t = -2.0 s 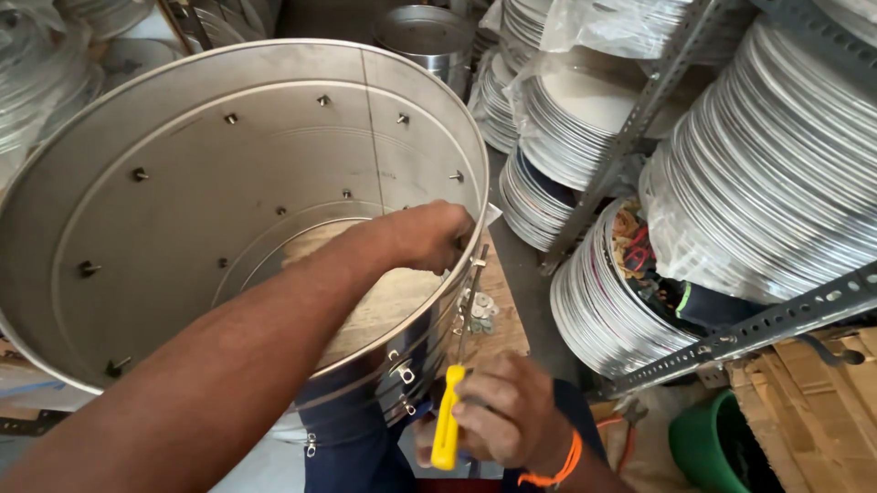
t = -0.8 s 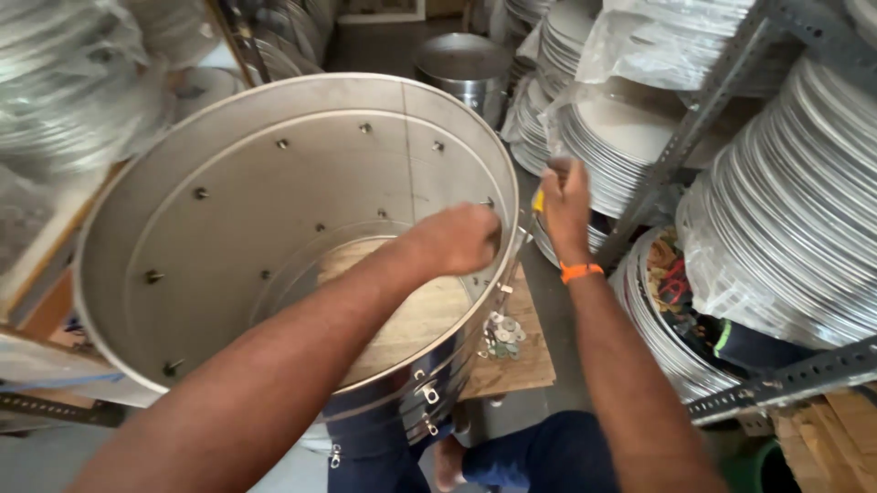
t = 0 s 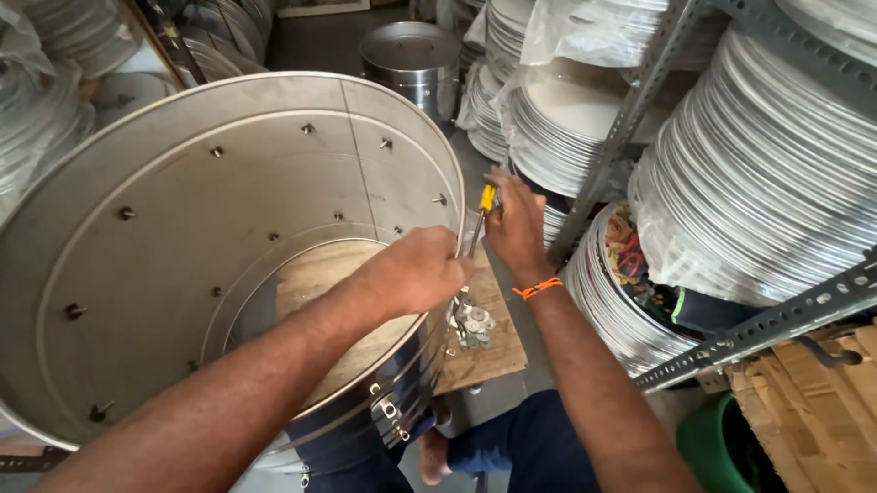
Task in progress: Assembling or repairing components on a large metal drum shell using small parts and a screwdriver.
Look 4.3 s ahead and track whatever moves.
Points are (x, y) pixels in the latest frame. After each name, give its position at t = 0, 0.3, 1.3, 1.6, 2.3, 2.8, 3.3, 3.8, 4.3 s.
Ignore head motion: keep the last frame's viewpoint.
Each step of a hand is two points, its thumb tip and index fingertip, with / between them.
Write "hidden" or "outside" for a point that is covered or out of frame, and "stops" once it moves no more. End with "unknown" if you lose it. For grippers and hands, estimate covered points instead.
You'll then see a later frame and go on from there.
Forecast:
large metal drum shell: (240, 267) (238, 271) (248, 271) (258, 265) stops
yellow-handled screwdriver: (484, 214) (476, 256) (462, 326) (462, 320) (456, 352) (452, 351) (452, 356) (449, 372) (453, 372)
left hand: (468, 263)/(446, 267) (460, 258)/(445, 266) (472, 248)/(452, 251) (473, 243)/(453, 249) (466, 246)/(451, 248) (475, 244)/(461, 246) (468, 244)/(447, 249) (469, 248)/(458, 249) (477, 243)/(458, 243)
right hand: (498, 212)/(488, 178) (480, 267)/(480, 235) (460, 355)/(472, 329) (460, 338)/(463, 327) (449, 376)/(458, 375) (447, 373)/(446, 366) (445, 375)/(444, 369) (441, 383)/(439, 389) (448, 393)/(448, 391)

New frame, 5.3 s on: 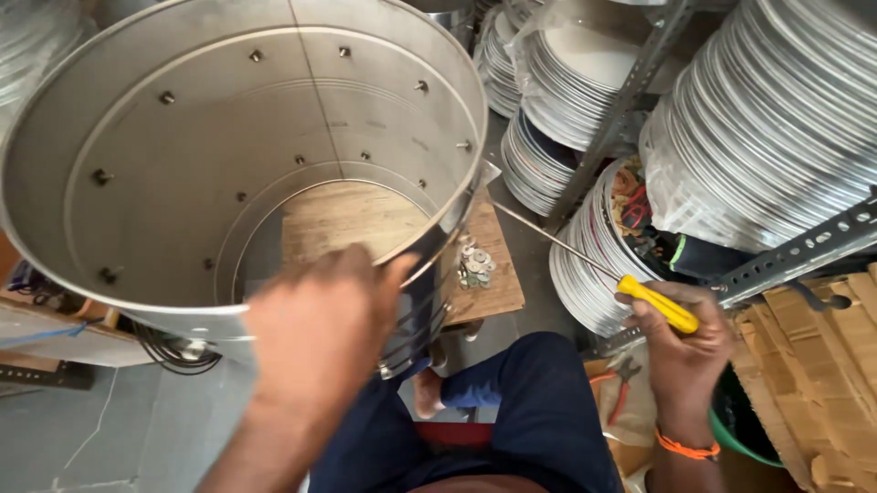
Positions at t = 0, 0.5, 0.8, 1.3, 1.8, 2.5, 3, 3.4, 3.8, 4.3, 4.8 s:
large metal drum shell: (254, 185) (269, 190) (277, 177) (281, 178) (276, 178) (270, 176) (275, 186) (289, 179) (300, 176) (293, 177) (287, 171)
yellow-handled screwdriver: (614, 278) (702, 234) (661, 200) (538, 191) (530, 85) (520, 89) (702, 207) (705, 233) (713, 211) (667, 125) (620, 99)
left hand: (410, 265)/(357, 291) (435, 197)/(430, 177) (452, 234)/(468, 228) (465, 229)/(474, 233) (474, 228)/(476, 224) (466, 231)/(466, 227) (258, 321)/(231, 275) (323, 336)/(249, 339) (438, 245)/(391, 268) (464, 205)/(472, 191) (455, 204)/(464, 203)
right hand: (640, 300)/(656, 288) (760, 227)/(779, 219) (705, 193)/(737, 184) (522, 198)/(539, 136) (528, 64)/(554, 8) (511, 49)/outside (723, 166)/(733, 129) (729, 195)/(726, 172) (759, 166)/(749, 139) (708, 96)/(713, 73) (649, 68)/(662, 46)

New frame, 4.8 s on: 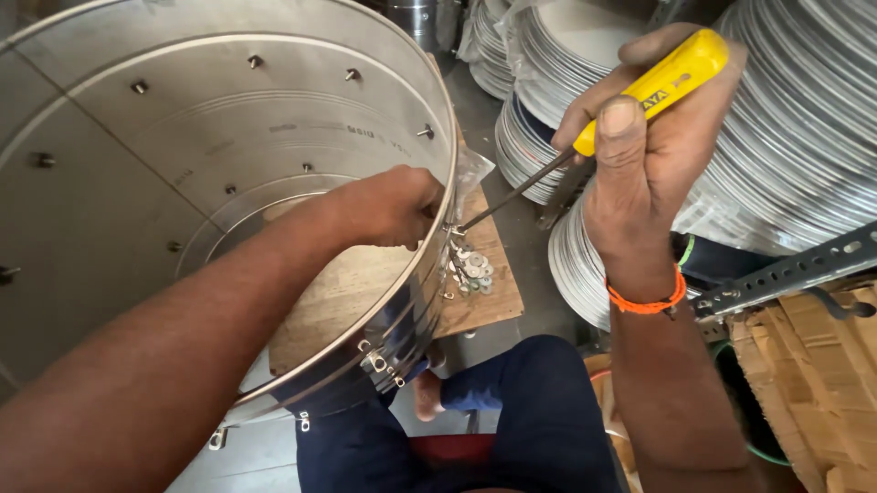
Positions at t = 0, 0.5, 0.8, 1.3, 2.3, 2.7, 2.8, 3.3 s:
large metal drum shell: (226, 205) (219, 207) (226, 201) (210, 211) (186, 268) (208, 230) (213, 218) (247, 206)
yellow-handled screwdriver: (589, 141) (496, 115) (471, 88) (468, 81) (526, 305) (480, 271) (480, 261) (488, 257)
left hand: (422, 231)/(433, 229) (423, 227)/(437, 232) (442, 239)/(441, 234) (449, 231)/(446, 219) (240, 344)/(206, 316) (234, 346)/(215, 399) (230, 355)/(211, 400) (227, 383)/(201, 414)
right hand: (621, 109)/(642, 70) (482, 69)/(494, 23) (461, 39)/(463, 17) (451, 31)/(453, 6) (522, 307)/(521, 289) (486, 283)/(475, 264) (489, 285)/(474, 264) (466, 285)/(484, 252)

